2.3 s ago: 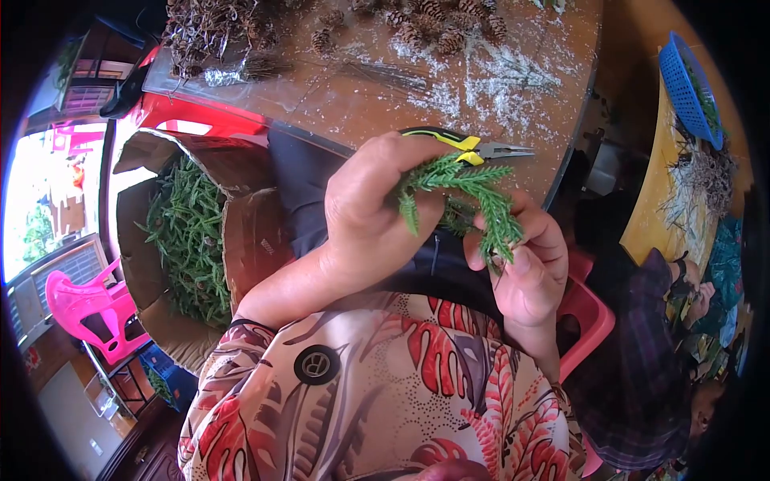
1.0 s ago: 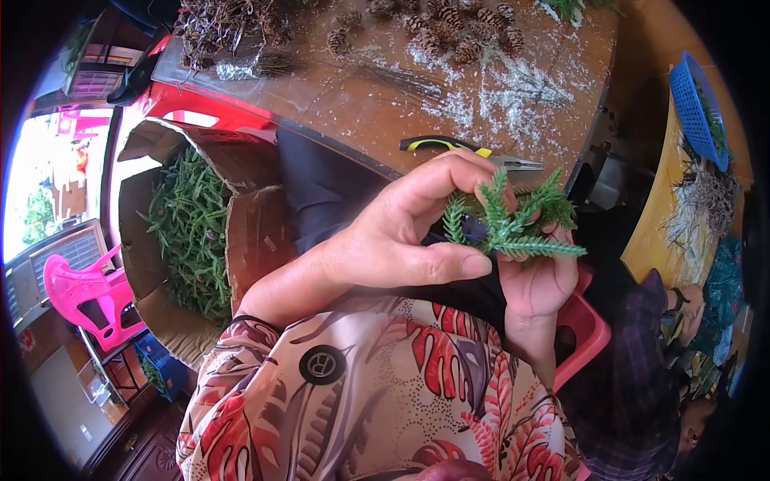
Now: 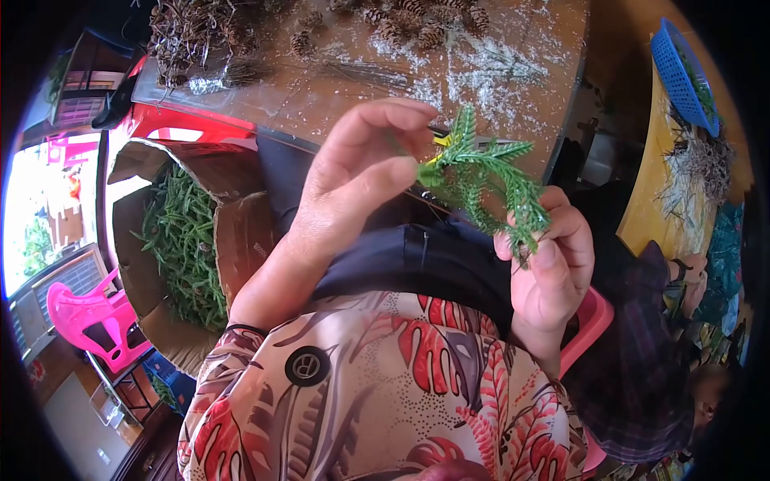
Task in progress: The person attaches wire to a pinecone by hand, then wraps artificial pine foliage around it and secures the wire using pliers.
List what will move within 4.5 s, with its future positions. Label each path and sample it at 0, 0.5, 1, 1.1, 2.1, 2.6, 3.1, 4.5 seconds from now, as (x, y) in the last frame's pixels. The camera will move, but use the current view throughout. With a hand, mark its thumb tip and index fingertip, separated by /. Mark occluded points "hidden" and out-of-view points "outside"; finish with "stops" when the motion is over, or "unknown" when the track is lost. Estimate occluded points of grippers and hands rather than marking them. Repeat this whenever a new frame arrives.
green artificial pine sprig: (487, 174) (484, 188) (474, 203) (468, 202) (482, 215) (479, 208) (493, 197) (472, 204)
small pinecone with wire: hidden hidden (540, 228) (533, 226) (525, 253) (528, 237) hidden hidden
left hand: (411, 168)/(417, 120) (461, 176)/(463, 157) (460, 156)/(466, 169) (458, 151)/(466, 163) (434, 202)/(441, 187) (463, 210)/(459, 172) (457, 215)/(453, 189) (435, 165)/(453, 181)
right hand: (548, 248)/(535, 228) (545, 238)/(527, 232) (556, 210)/(539, 204) (558, 211)/(540, 205) (550, 250)/(532, 239) (548, 218)/(534, 214) (559, 205)/(539, 187) (497, 267)/(500, 253)

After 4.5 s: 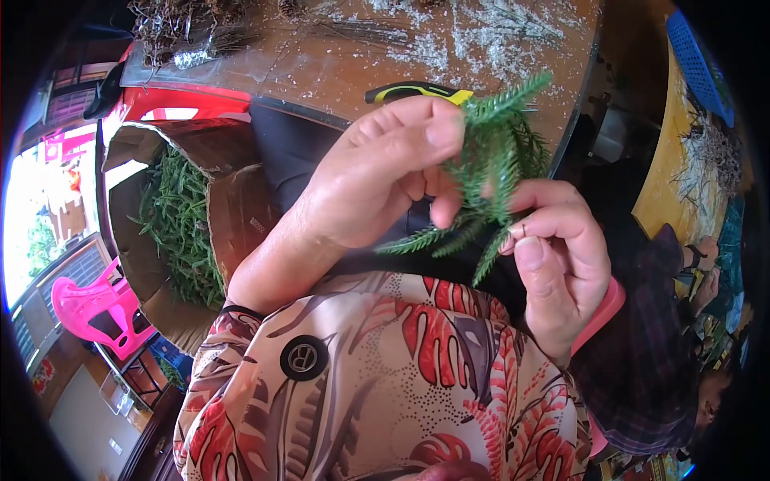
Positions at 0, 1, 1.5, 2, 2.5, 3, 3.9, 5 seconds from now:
green artificial pine sprig: (491, 168) (512, 161) (515, 172) (521, 173) (521, 173) (518, 172) (515, 169) (521, 185)
small pinecone with wire: hidden (536, 247) (522, 254) (525, 247) (521, 247) (522, 241) (524, 236) (532, 233)
left hand: (446, 119)/(468, 140) (479, 211)/(476, 184) (480, 209)/(480, 185) (468, 225)/(468, 199) (481, 228)/(498, 185) (478, 229)/(484, 192) (484, 197)/(468, 173) (487, 216)/(496, 189)
right hand: (520, 246)/(524, 228) (564, 243)/(549, 219) (545, 247)/(529, 227) (556, 245)/(536, 219) (553, 245)/(532, 224) (551, 239)/(533, 217) (552, 234)/(531, 225) (559, 227)/(545, 205)

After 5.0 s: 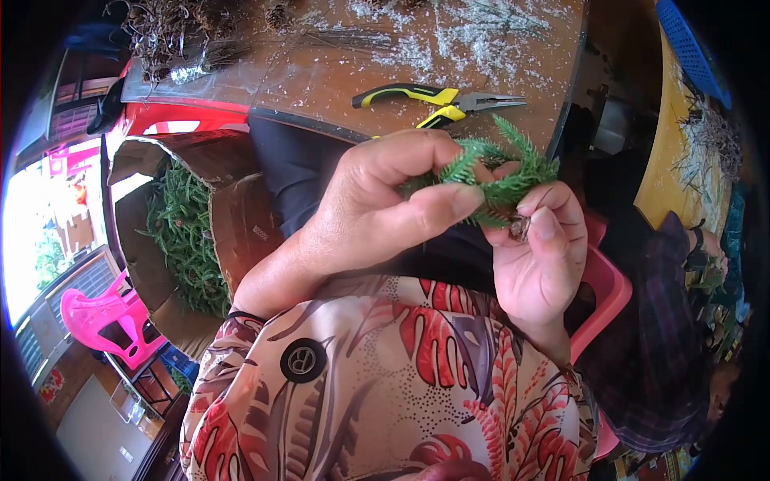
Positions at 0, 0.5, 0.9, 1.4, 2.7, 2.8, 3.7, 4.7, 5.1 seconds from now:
green artificial pine sprig: (503, 178) (505, 176) (503, 173) (484, 157) (498, 168) (501, 168) (493, 168) stops
small pinecone with wire: (519, 226) (524, 229) (524, 222) (509, 231) (500, 211) (499, 213) (500, 208) (502, 202) (497, 206)
left hand: (468, 211)/(477, 184) (469, 199)/(463, 168) (472, 207)/(472, 172) (455, 178)/(451, 145) (463, 201)/(464, 171) (463, 204)/(464, 173) (462, 205)/(462, 180) (457, 209)/(455, 187) (472, 208)/(464, 188)
right hand: (546, 218)/(531, 197) (555, 229)/(539, 205) (556, 217)/(537, 196) (529, 200)/(505, 184) (518, 188)/(504, 185) (517, 193)/(502, 189) (514, 193)/(501, 180) (498, 204)/(490, 184) (514, 202)/(496, 187)

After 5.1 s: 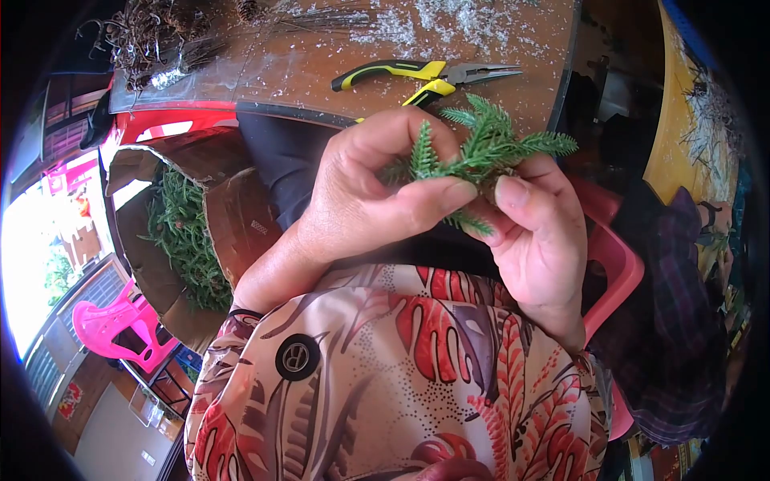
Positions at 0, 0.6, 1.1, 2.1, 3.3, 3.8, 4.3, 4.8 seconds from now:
green artificial pine sprig: (484, 149) (484, 147) (482, 145) (477, 139) (480, 144) (487, 135) (499, 135) (531, 133)
small pinecone with wire: (492, 186) hidden hidden (482, 180) hidden (470, 160) hidden hidden
left hand: (463, 191)/(453, 168) (449, 184)/(436, 165) (448, 180)/(437, 163) (457, 190)/(447, 159) (458, 204)/(455, 181) (450, 196)/(447, 166) (466, 181)/(465, 161) (490, 182)/(483, 174)
right hand: (512, 181)/(490, 164) (503, 180)/(480, 142) (497, 178)/(478, 152) (503, 172)/(483, 157) (501, 185)/(475, 159) (490, 166)/(491, 156) (494, 174)/(489, 154) (530, 168)/(515, 143)

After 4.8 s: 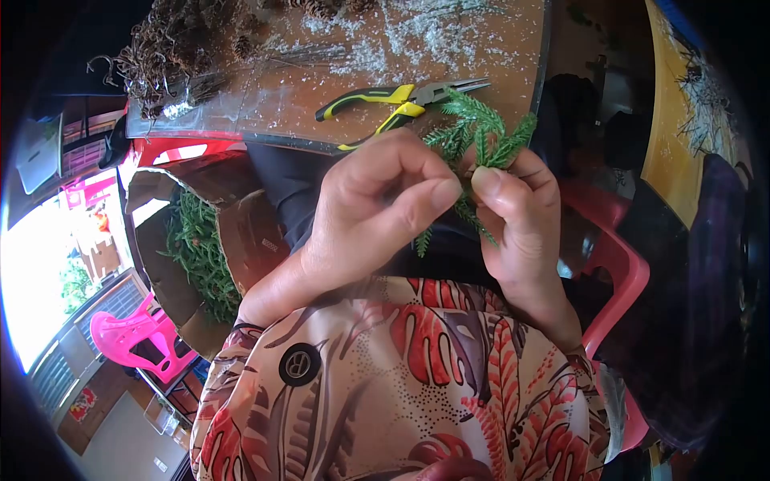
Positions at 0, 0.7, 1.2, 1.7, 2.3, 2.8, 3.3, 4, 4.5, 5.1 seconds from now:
green artificial pine sprig: (484, 144) (504, 136) (561, 149) (553, 171) (547, 186) (525, 207) (555, 172) (508, 218) (522, 173) (509, 192)
yellow and black needle-nose pliers: (407, 101) (405, 101) (380, 93) (387, 153) (400, 144) (403, 147) (384, 200) (368, 150) (356, 157) (345, 166)
left hand: (444, 196)/(440, 189) (374, 138)/(373, 92) (348, 146)/(364, 105) (381, 192)/(402, 122) (359, 170)/(401, 79) (358, 147)/(396, 76) (347, 234)/(375, 172) (335, 151)/(357, 69) (322, 166)/(334, 107) (298, 195)/(326, 121)
right hand: (486, 179)/(472, 156) (550, 176)/(529, 150) (580, 193)/(559, 166) (580, 196)/(561, 178) (579, 201)/(551, 178) (561, 206)/(540, 197) (572, 209)/(544, 172) (552, 208)/(506, 188) (540, 184)/(506, 165) (537, 195)/(502, 167)

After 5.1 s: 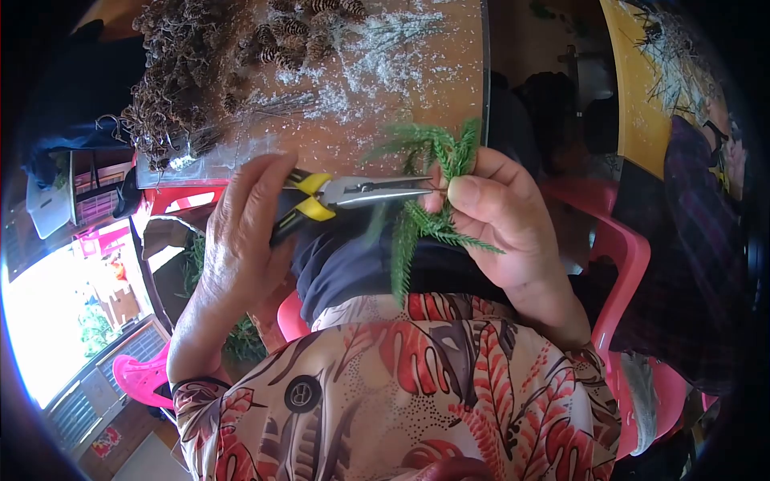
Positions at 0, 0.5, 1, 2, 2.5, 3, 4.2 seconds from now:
green artificial pine sprig: (440, 190) (423, 227) (478, 142) (440, 211) (434, 221) (454, 161) (444, 203)
small pinecone with wire: hidden hidden (487, 195) hidden hidden (480, 179) hidden
yellow and black needle-nose pliers: (318, 196) (314, 196) (327, 223) (317, 178) (317, 180) (320, 190) (316, 177)
left hand: (283, 224)/(292, 161) (287, 194)/(282, 135) (296, 255)/(302, 207) (282, 202)/(291, 124) (285, 176)/(291, 118) (292, 203)/(299, 157) (277, 199)/(299, 129)
right hand: (464, 186)/(433, 170) (451, 197)/(410, 197) (453, 190)/(447, 165) (470, 185)/(438, 183) (466, 191)/(427, 186) (454, 187)/(436, 169) (485, 176)/(455, 173)

